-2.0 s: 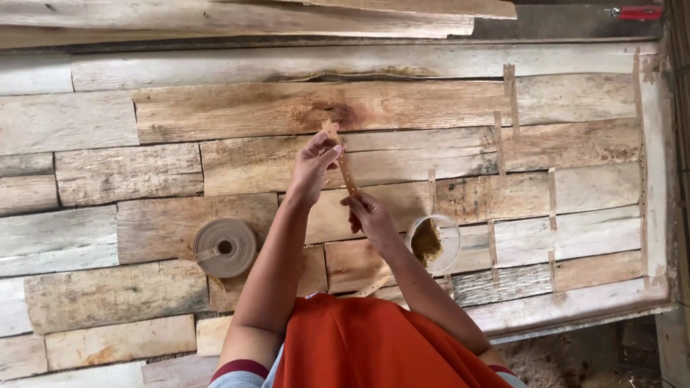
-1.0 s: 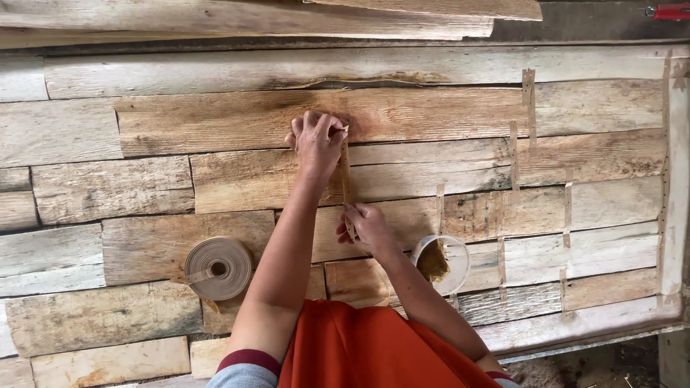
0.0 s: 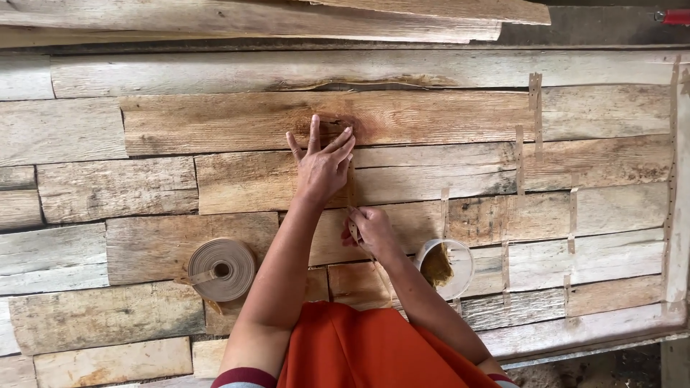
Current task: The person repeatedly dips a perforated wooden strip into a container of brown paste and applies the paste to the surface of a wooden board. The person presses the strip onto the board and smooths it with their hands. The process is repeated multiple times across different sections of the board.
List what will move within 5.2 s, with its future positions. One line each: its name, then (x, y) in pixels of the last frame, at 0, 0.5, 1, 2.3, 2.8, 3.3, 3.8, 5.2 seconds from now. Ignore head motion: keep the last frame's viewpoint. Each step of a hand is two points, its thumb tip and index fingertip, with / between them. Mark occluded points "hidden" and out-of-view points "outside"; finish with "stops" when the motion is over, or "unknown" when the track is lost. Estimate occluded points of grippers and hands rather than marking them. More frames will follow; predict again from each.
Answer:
perforated brown tape strip: (351, 190) (350, 191) (351, 199) (354, 218) (352, 226) (351, 222) (365, 265) (365, 227)
left hand: (350, 157)/(355, 139) (352, 165)/(353, 139) (360, 186)/(352, 141) (360, 200)/(357, 170) (360, 221)/(357, 170) (357, 221)/(356, 170) (355, 219)/(352, 164) (355, 220)/(349, 153)
right hand: (341, 207)/(342, 227) (345, 209)/(341, 228) (346, 210)/(343, 227) (350, 228)/(343, 240) (347, 226)/(343, 240) (349, 224)/(349, 244) (356, 188)/(372, 185) (347, 131)/(382, 129)

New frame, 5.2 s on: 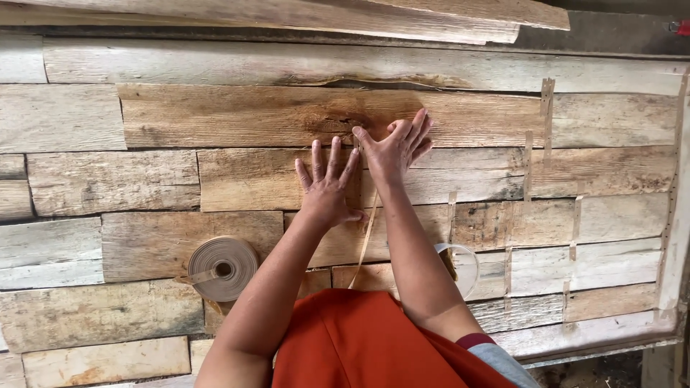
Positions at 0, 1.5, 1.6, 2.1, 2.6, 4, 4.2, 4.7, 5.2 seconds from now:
perforated brown tape strip: (369, 228) (378, 270) (374, 279) (373, 283) (369, 292) (380, 282) (382, 276) (387, 261) (387, 268)
left hand: (360, 221)/(356, 152) (367, 226)/(356, 153) (369, 226)/(360, 154) (369, 214)/(360, 157) (364, 216)/(360, 157) (379, 155)/(390, 130) (361, 115)/(356, 77) (396, 110)/(387, 72) (340, 85)/(330, 52)
right hand: (354, 129)/(390, 128) (357, 186)/(384, 168) (358, 194)/(384, 177) (356, 214)/(383, 200) (349, 235)/(378, 219) (376, 217)/(380, 209) (393, 173)/(397, 167) (379, 179)/(379, 167) (378, 177)/(380, 165)

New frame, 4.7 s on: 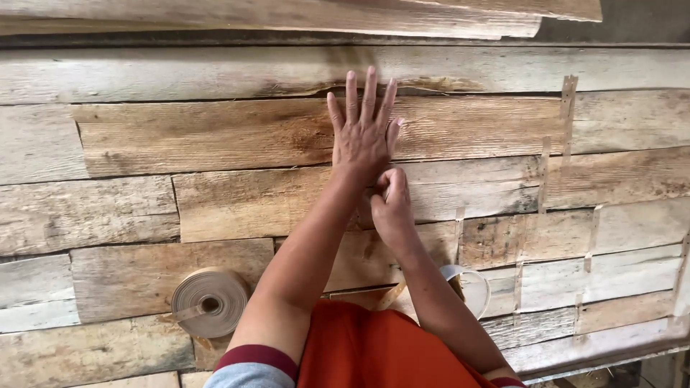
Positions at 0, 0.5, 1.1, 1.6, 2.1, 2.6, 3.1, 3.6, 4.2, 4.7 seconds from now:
perforated brown tape strip: (391, 294) (391, 299) (395, 293) (396, 294) (402, 281) (407, 296) (447, 322) (471, 319) (427, 303) outside
left hand: (400, 123)/(389, 79) (334, 100)/(321, 62) (400, 100)/(386, 56) (383, 141)/(375, 105) (379, 183)/(382, 154) (411, 232)/(381, 188) (427, 335)/(429, 329) (446, 347)/(442, 349) (434, 322)/(433, 330) outside
right hand: (381, 200)/(382, 188) (381, 197)/(382, 184) (381, 200)/(380, 187) (383, 198)/(385, 180) (395, 199)/(401, 179) (419, 201)/(413, 192) (475, 295)/(469, 282) (514, 292)/(525, 271) (443, 325)/(429, 300) (437, 342)/(433, 328)

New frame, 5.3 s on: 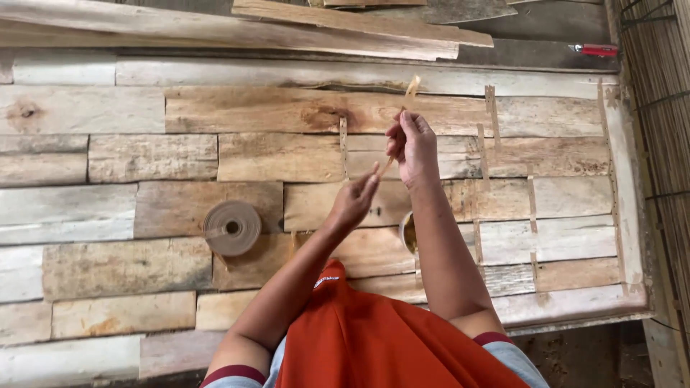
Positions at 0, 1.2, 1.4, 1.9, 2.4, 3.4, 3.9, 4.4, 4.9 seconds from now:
perforated brown tape strip: (386, 166) (343, 185) (343, 182) (344, 180) (344, 182) (347, 176) (356, 180) (354, 186) (357, 179)
left hand: (379, 178)/(383, 165) (326, 133)/(337, 109) (324, 131)/(343, 111) (323, 129)/(341, 120) (330, 129)/(349, 109) (332, 126)/(349, 114) (338, 135)/(349, 125) (337, 137)/(349, 129) (330, 125)/(346, 106)
right hand: (406, 113)/(399, 117) (345, 122)/(341, 130) (344, 120)/(339, 129) (343, 121)/(339, 129) (344, 126)/(340, 133) (349, 132)/(351, 140) (346, 115)/(369, 101) (347, 101)/(370, 101) (344, 126)/(366, 103)

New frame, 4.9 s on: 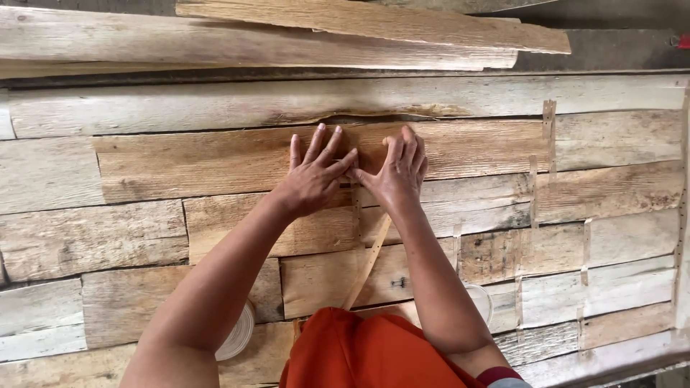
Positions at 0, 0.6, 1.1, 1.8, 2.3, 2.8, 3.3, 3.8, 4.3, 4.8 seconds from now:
perforated brown tape strip: (374, 253) (386, 256) (457, 350) (417, 361) (433, 347) (445, 321) (397, 361) outside outside outside
left hand: (337, 183)/(358, 153) (359, 184)/(369, 152) (443, 375)/(446, 376) outside/(403, 385) (390, 386)/outside (399, 355)/(397, 366) outside outside outside (319, 373)/(319, 337)
right hand: (354, 175)/(386, 146) (422, 183)/(426, 175) (474, 304)/(491, 294) (435, 314)/(440, 305) (500, 300)/(498, 293) (412, 375)/(404, 348) (408, 345)/(393, 320) outside outside/(436, 362) outside

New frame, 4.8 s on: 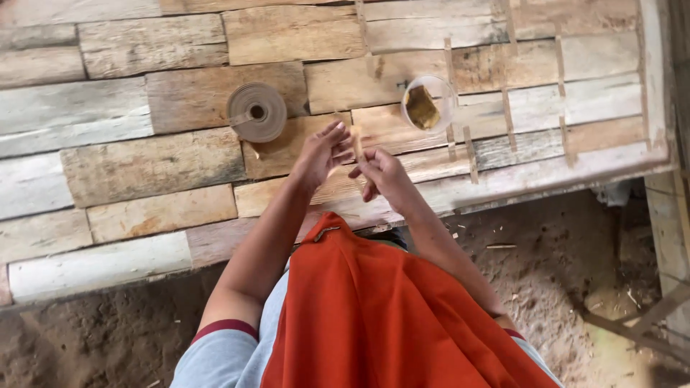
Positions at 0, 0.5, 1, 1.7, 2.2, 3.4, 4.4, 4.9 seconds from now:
perforated brown tape strip: (357, 145) (358, 141) (357, 147) (356, 145) (356, 146) (358, 157) (357, 159) (358, 164)
left hand: (344, 124)/(341, 123) (347, 112)/(347, 112) (347, 105)/(341, 102) (347, 106)/(338, 105) (339, 102)/(333, 94) (353, 122)/(353, 102) (353, 141)/(361, 106) (356, 150)/(361, 121)
right hand: (360, 161)/(359, 156) (364, 176)/(360, 180) (365, 187)/(359, 196) (362, 186)/(358, 193) (361, 186)/(357, 193) (362, 184)/(354, 195) stops

